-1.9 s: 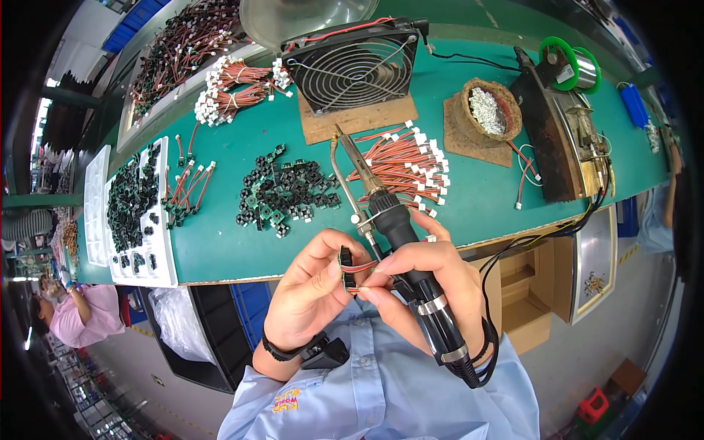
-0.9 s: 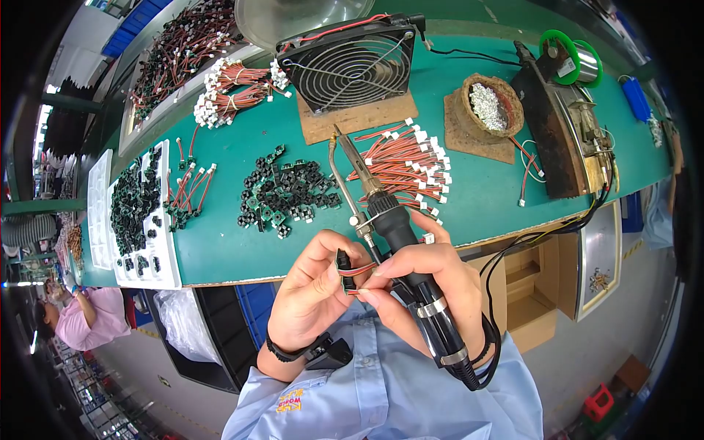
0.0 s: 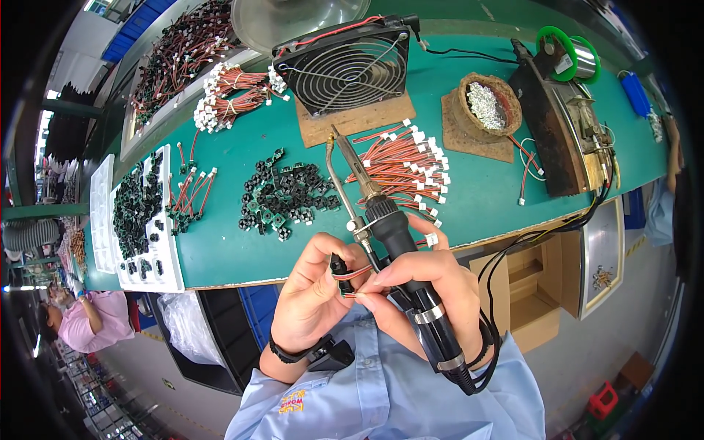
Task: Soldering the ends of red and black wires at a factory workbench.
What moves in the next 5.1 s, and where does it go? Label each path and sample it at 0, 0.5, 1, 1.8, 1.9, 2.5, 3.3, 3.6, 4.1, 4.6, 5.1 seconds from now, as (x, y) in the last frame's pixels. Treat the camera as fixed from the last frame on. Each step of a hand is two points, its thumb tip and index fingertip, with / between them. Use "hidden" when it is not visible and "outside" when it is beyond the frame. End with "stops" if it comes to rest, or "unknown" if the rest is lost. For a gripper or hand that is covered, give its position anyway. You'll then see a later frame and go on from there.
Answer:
black soldering iron: (394, 232) (390, 236) (394, 229) (399, 224) (400, 226) (437, 210) (520, 207) (507, 204) (415, 305) stops
small green circuit board with red lead: (342, 275) (344, 275) (347, 274) (345, 271) (347, 273) (337, 257) (304, 236) (306, 227) (310, 229) (309, 230) (311, 234)
red and black wire with white connector: (365, 293) (365, 293) (369, 292) (374, 286) (376, 288) (380, 270) (355, 219) (351, 210) stops
left hand: (326, 276)/(343, 258) (326, 276)/(343, 255) (329, 276)/(349, 254) (330, 270)/(351, 256) (330, 271)/(351, 258) (323, 254)/(344, 249) (304, 237)/(308, 241) (299, 234)/(301, 235) (304, 233)/(306, 233) (306, 237)/(304, 229) (309, 242)/(305, 238)
right hand: (365, 294)/(382, 277) (360, 296)/(385, 279) (372, 294)/(386, 274) (374, 283)/(394, 260) (374, 284)/(394, 260) (395, 273)/(423, 235) (495, 246)/(535, 207) (490, 226)/(516, 193) (407, 340)/(420, 315) (403, 339)/(417, 310) (406, 341)/(417, 309)

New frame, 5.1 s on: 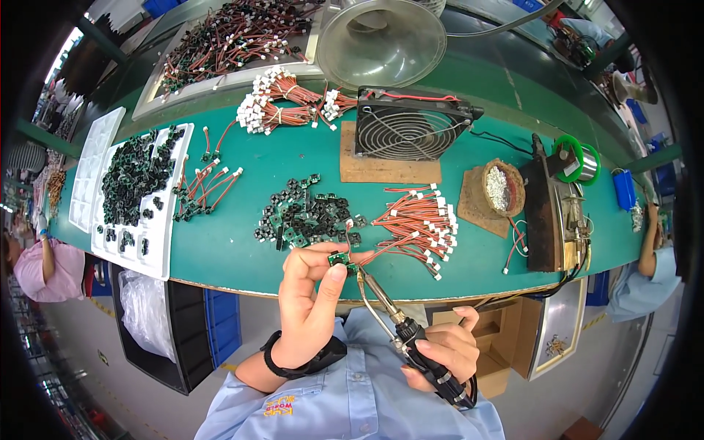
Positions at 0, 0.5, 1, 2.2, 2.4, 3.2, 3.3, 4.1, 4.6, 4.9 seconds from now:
black soldering iron: (411, 334) (410, 338) (499, 294) (430, 271) (421, 277) (480, 271) (478, 272) (469, 269) (438, 260) (423, 263)
small green circuit board: hidden hidden hidden hidden hidden hidden hidden (341, 250) (377, 303) (368, 314)
red and black wire with white connector: hidden hidden hidden (392, 291) (389, 298) (449, 300) (448, 302) (442, 302) (413, 313) (401, 320)
left hand: (340, 268)/(335, 263) (340, 268)/(335, 266) (332, 264)/(330, 262) (373, 289)/(377, 281) (374, 301)/(375, 296) (344, 252)/(337, 243) (343, 239)/(336, 229) (347, 256)/(338, 241) (372, 295)/(381, 286) (358, 307)/(373, 292)
right hand: (399, 368)/(417, 342) (397, 374)/(417, 347) (473, 317)/(499, 297) (398, 294)/(407, 290) (398, 312)/(400, 295) (432, 300)/(466, 292) (432, 303)/(465, 293) (425, 303)/(456, 290) (397, 315)/(434, 288) (383, 320)/(417, 299)

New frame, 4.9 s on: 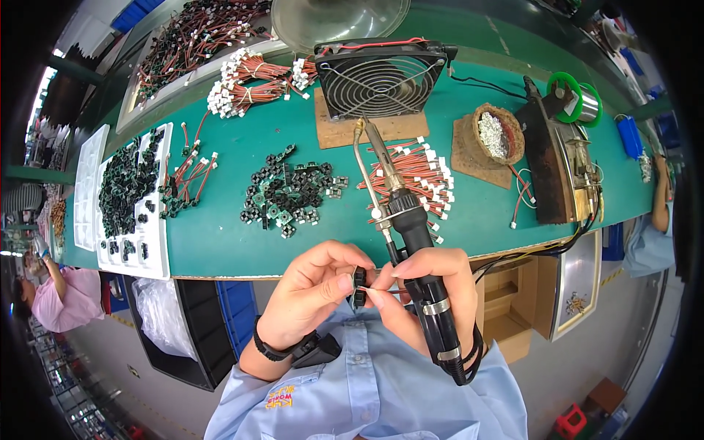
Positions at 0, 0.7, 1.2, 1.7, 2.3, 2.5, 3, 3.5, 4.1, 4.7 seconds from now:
black soldering iron: (411, 224) (410, 225) (411, 222) (415, 221) (442, 217) (482, 230) (431, 317) stops
small green circuit board: (359, 287) (360, 287) (364, 287) (372, 290) (376, 283) (370, 268) (352, 246) stops
red and black wire with white connector: (393, 291) (395, 290) (399, 287) (407, 285) (413, 276) (407, 248) (385, 220) stops
left hand: (345, 280)/(362, 263) (348, 283)/(363, 264) (352, 285)/(366, 266) (361, 289)/(370, 267) (372, 286)/(368, 266) (366, 271)/(357, 257) (351, 249)/(334, 239) (352, 249)/(339, 242) stops
right hand: (375, 293)/(406, 266) (371, 294)/(402, 267) (377, 291)/(406, 258) (384, 294)/(413, 256) (396, 282)/(428, 247) (420, 294)/(458, 254) (417, 345)/(429, 328) stops

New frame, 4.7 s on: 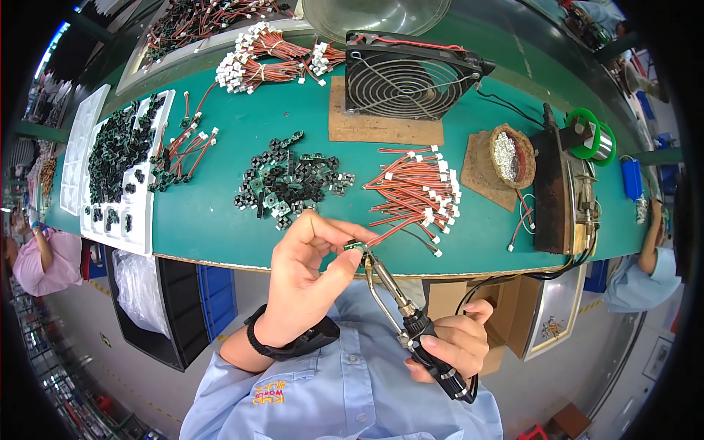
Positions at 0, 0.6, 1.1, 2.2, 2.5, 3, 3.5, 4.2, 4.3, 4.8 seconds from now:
black soldering iron: (420, 330) (463, 238) (466, 232) (459, 237) (460, 238) (526, 243) (440, 197) (459, 264) (459, 256) (445, 256)
small green circuit board: (356, 250) (311, 241) (341, 264) (369, 277) (373, 277) (325, 247) (298, 240) (341, 296) hidden hidden
red and black wire with white connector: (396, 229) (345, 208) hidden (403, 261) (403, 274) (368, 236) (340, 220) (347, 313) (361, 302) (375, 292)
dark wire with white connector: (419, 238) (419, 238) (412, 256) (406, 287) (411, 293) (467, 256) (501, 230) stops
left hand: (356, 255)/(341, 244) (310, 244)/(295, 237) (329, 258)/(321, 243) (366, 288)/(367, 253) (366, 283)/(376, 253) (316, 250)/(322, 227) (287, 242)/(287, 219) (357, 275)/(356, 273) (365, 283)/(360, 277) (372, 293)/(374, 286)
right hand: (404, 355)/(416, 341) (430, 260)/(444, 247) (407, 257)/(438, 255) (401, 290)/(445, 268) (399, 293)/(445, 271) (465, 257)/(494, 259) (419, 226)/(423, 208) (405, 283)/(427, 289) (402, 285)/(425, 290) (400, 301)/(414, 288)

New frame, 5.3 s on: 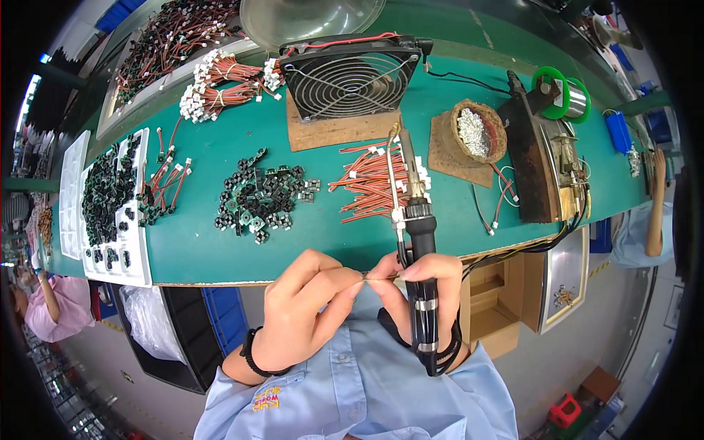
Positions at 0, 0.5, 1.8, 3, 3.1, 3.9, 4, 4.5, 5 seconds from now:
black soldering iron: (421, 231) (434, 219) (404, 231) (403, 228) stops
red and black wire with white connector: (361, 279) (373, 267) (359, 272) stops
red and black wire with white connector: (376, 279) (389, 278) (377, 294) (380, 292) (380, 292) (380, 289) stops
left hand: (350, 286)/(352, 276) (336, 277)/(338, 251) (328, 265)/(351, 250) (329, 268)/(352, 251) (329, 268)/(353, 251) (327, 264)/(336, 249) (326, 271)/(344, 249) (328, 270)/(345, 249) (329, 273)/(339, 249)
right hand: (369, 282)/(405, 269) (380, 285)/(427, 251) (358, 292)/(391, 280) (357, 292)/(393, 274) (357, 292)/(392, 273) (357, 292)/(387, 264) (357, 292)/(390, 264) unknown

